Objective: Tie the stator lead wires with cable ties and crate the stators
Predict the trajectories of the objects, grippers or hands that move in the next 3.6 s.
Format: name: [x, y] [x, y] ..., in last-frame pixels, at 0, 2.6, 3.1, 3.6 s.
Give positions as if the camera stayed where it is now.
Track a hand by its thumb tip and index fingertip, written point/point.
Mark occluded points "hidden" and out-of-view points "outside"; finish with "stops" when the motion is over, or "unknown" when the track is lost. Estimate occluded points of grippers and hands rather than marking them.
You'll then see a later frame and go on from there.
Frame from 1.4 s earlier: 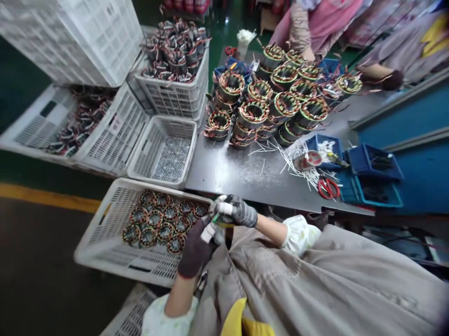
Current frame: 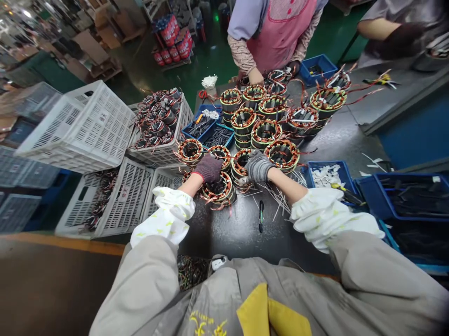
copper-wound stator: [218, 158] [150, 292] hidden hidden
copper-wound stator: [244, 164] [139, 286] hidden hidden
left hand: [217, 178]/[218, 167] [165, 284]/[163, 284] unknown
right hand: [241, 182]/[250, 173] [164, 283]/[168, 276] unknown

